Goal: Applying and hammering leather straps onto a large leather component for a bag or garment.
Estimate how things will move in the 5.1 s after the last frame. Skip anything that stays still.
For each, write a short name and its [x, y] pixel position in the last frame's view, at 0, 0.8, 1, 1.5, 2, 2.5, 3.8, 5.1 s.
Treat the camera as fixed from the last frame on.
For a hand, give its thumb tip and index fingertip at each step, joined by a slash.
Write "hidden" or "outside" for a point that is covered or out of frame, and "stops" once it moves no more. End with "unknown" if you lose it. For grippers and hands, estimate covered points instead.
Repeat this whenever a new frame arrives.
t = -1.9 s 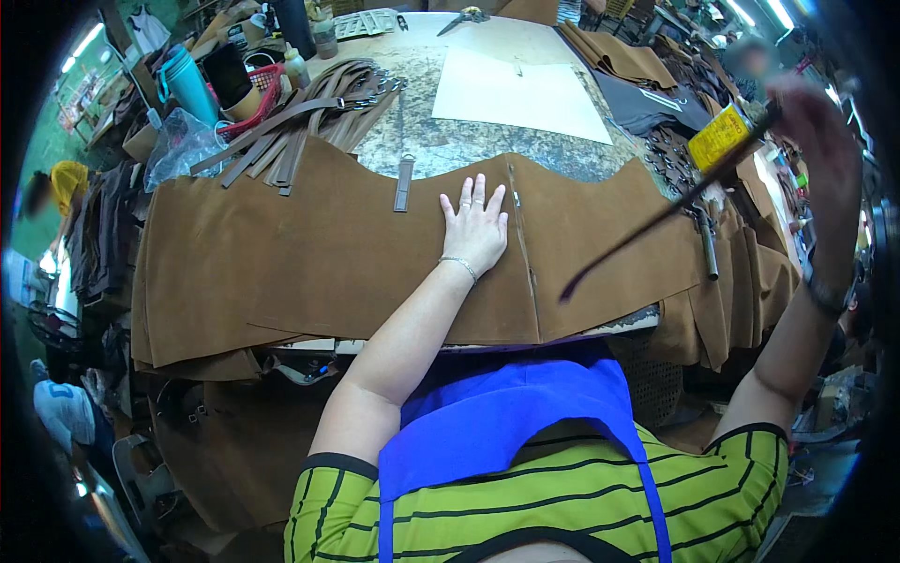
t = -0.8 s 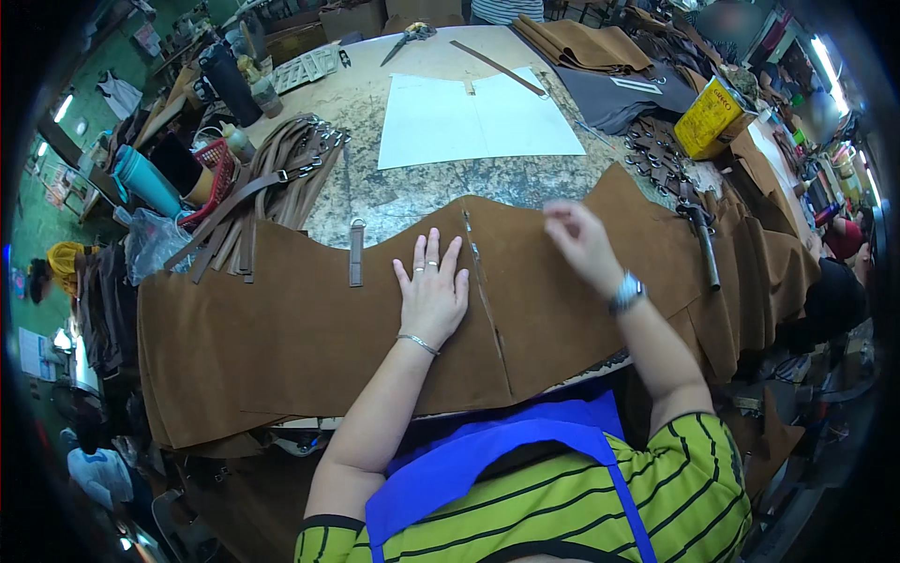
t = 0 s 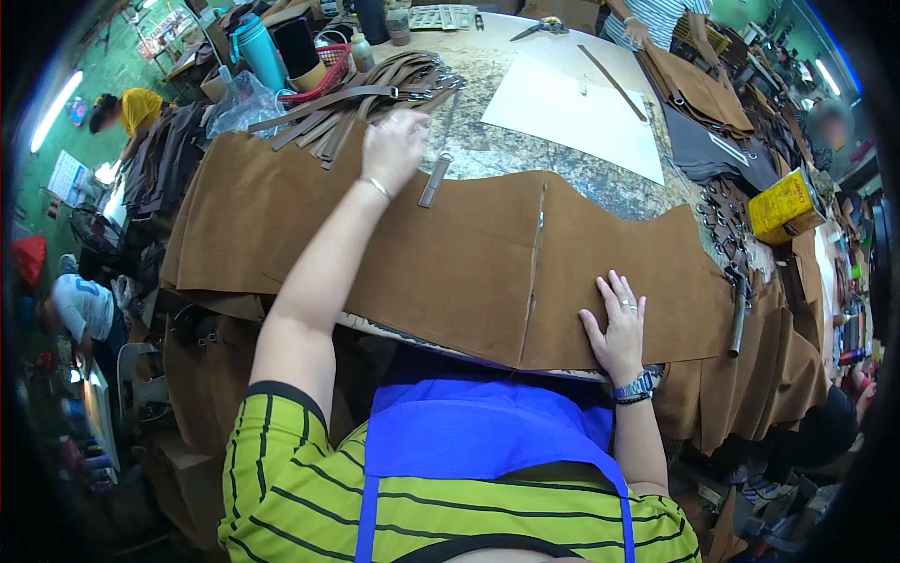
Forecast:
brown leather strap with metal ring: [321, 103] [494, 220] [509, 292] [531, 305] [540, 288] [537, 270] [532, 276] [534, 281]
left hand: [422, 129]/[428, 121] [492, 227]/[498, 222] [513, 309]/[522, 273] [476, 326]/[489, 294] [517, 339]/[521, 312] [521, 331]/[525, 305] [532, 211]/[539, 186] [540, 218]/[547, 189]
right hand: [585, 314]/[603, 279] [563, 290]/[553, 274] [562, 251]/[549, 246] [630, 247]/[618, 240] [573, 171]/[571, 168] [546, 163]/[547, 165] [552, 169]/[552, 166] [523, 370]/[529, 326]

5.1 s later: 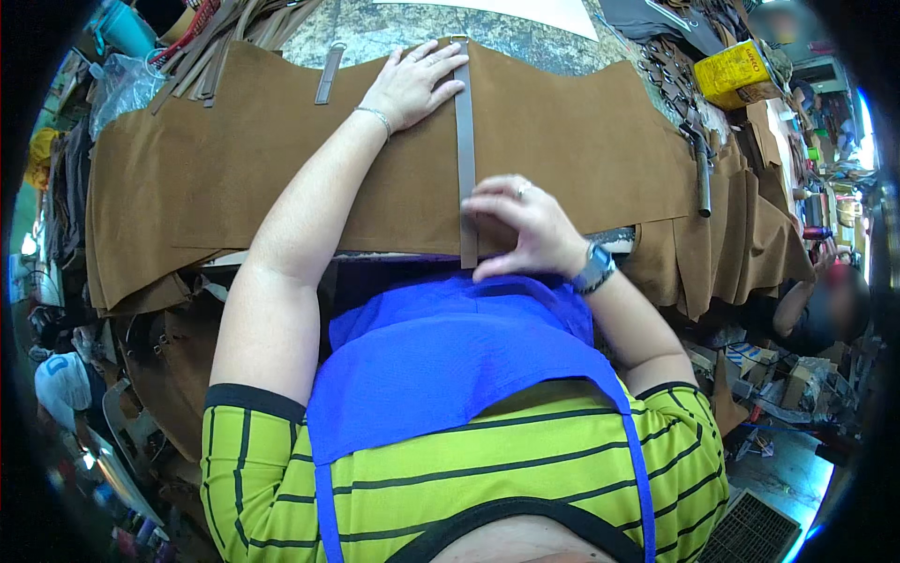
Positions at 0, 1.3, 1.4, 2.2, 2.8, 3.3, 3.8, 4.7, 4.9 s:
left hand: [460, 87]/[463, 56] [466, 92]/[467, 47] [468, 99]/[467, 51] [464, 86]/[460, 43] [457, 143]/[467, 97] [457, 230]/[474, 177] [446, 301]/[471, 251] [446, 59]/[433, 33] [456, 62]/[458, 46]
right hand: [479, 257]/[474, 205] [473, 241]/[477, 196] [441, 239]/[462, 166] unknown

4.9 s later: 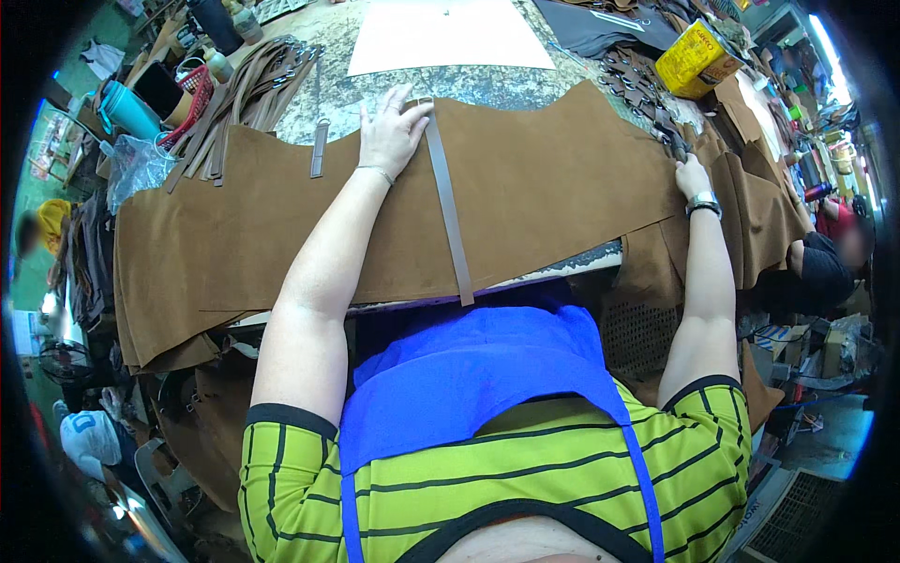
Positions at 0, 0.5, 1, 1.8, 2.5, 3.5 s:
brown leather strap with metal ring: hidden hidden hidden hidden [304, 71] [400, 153]
claw hammer: [679, 148] [554, 125] [465, 135] [482, 126] [512, 122] [501, 134]
left hand: [428, 121]/[428, 105] [427, 125]/[423, 115] [420, 113]/[414, 109] [372, 83]/[366, 77] [309, 80]/[307, 65] [342, 114]/[347, 100]
right hand: [677, 159]/[686, 154] [564, 155]/[564, 133] [482, 162]/[484, 141] [490, 157]/[490, 149] [505, 151]/[509, 140] [468, 183]/[459, 178]

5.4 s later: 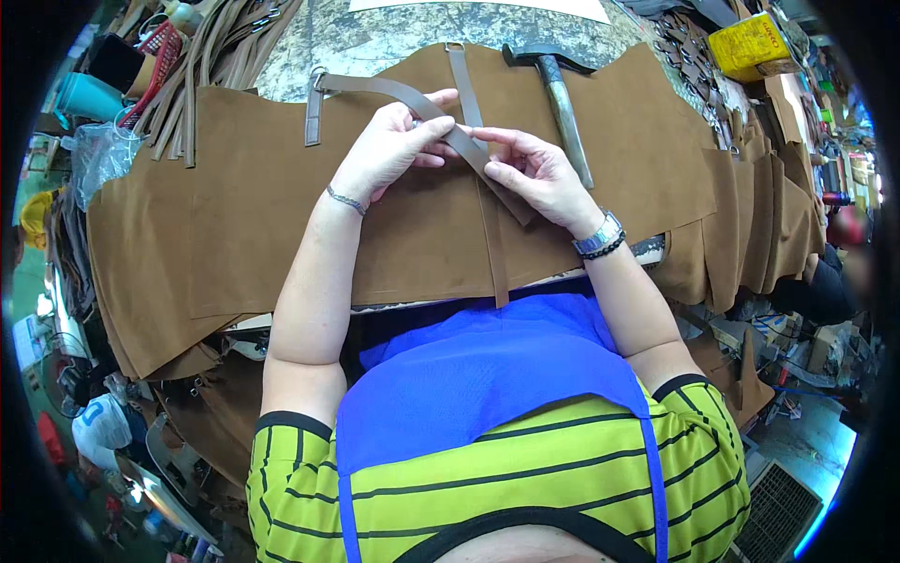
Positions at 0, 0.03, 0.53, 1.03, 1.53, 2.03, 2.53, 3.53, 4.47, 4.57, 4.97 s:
large brown leather panel: [461, 204] [461, 204] [461, 204] [461, 204] [461, 204] [461, 204] [461, 204] [461, 204] [416, 220] [400, 263] [255, 467]
brown leather strap with metal ring: [487, 190] [487, 190] [487, 190] [487, 190] [487, 190] [487, 190] [487, 190] [487, 190] [487, 190] [473, 211] [282, 429]
brown leather strap with metal ring: [443, 124] [443, 124] [433, 110] outside [194, 90] stops
claw hammer: [560, 106] [560, 106] [560, 106] [560, 106] [563, 94] [559, 91] [541, 178] [700, 170] hidden hidden hidden
left hand: [455, 118]/[454, 98] [455, 118]/[454, 98] [446, 107]/[456, 95] [265, 11]/outside [403, 56]/[403, 36] [444, 65]/[445, 48] [452, 72]/[443, 42] [419, 194]/[400, 137] [200, 181]/[186, 183] [177, 178]/[162, 174] [88, 369]/[83, 361]
right hand: [490, 170]/[473, 136] [490, 169]/[472, 134] [490, 169]/[476, 147] [491, 165]/[486, 158] [560, 126]/[574, 95] [543, 127]/[551, 109] [544, 203]/[558, 187] [684, 182]/[694, 167] [709, 102]/[717, 87] [752, 103]/[756, 91] [757, 28]/[727, 14]

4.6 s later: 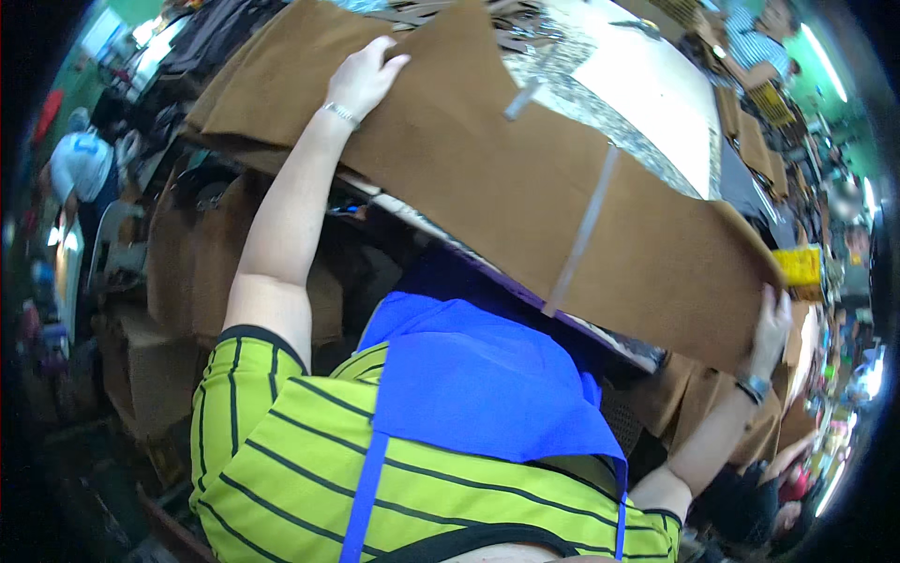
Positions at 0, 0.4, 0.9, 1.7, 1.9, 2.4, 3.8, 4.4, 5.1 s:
large brown leather panel: [548, 211] [377, 207] [182, 256] [366, 282] stops
large brown leather panel: [274, 77] [274, 77] [274, 77] [332, 89] [330, 85] [337, 66] [656, 186] [605, 184] [619, 210]
brown leather strap with metal ring: [586, 229] [430, 209] [146, 242] [203, 242] [203, 242] hidden hidden hidden hidden
left hand: [409, 53]/[394, 41] [205, 59]/[199, 54] unknown
right hand: [770, 292]/[777, 289] [793, 223]/[780, 214] [295, 213]/[308, 181] [604, 285]/[602, 276] [596, 279]/[595, 271] [593, 279]/[592, 272] [646, 280]/[631, 268] [741, 343]/[708, 300] [730, 321]/[725, 314]

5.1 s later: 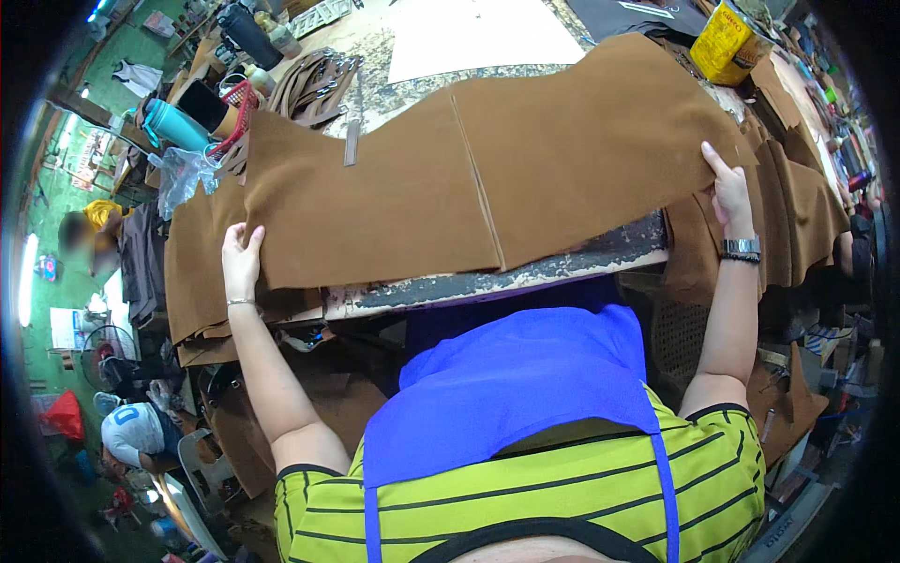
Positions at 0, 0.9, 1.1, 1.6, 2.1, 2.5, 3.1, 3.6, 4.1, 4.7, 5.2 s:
large brown leather panel: [471, 180] [488, 207] [476, 206] [441, 203] [436, 179] stops
brown leather strap with metal ring: [279, 135] [279, 135] [279, 135] [279, 135] [289, 135] [272, 126] [462, 242] [485, 258] [474, 255] [499, 192] [493, 189]
left hand: [261, 226]/[251, 223] [266, 200]/[250, 200] [271, 205]/[256, 205] [274, 208]/[262, 211] [303, 134]/[298, 122] [268, 104]/[269, 103] [483, 245]/[471, 233] [464, 184]/[479, 176] [465, 168]/[477, 166] [499, 207]/[499, 185] [496, 213]/[499, 193]
right hand: [703, 146]/[695, 142] [674, 136]/[683, 135] [676, 135]/[683, 134] [639, 130]/[651, 106] [620, 147]/[637, 120] unknown

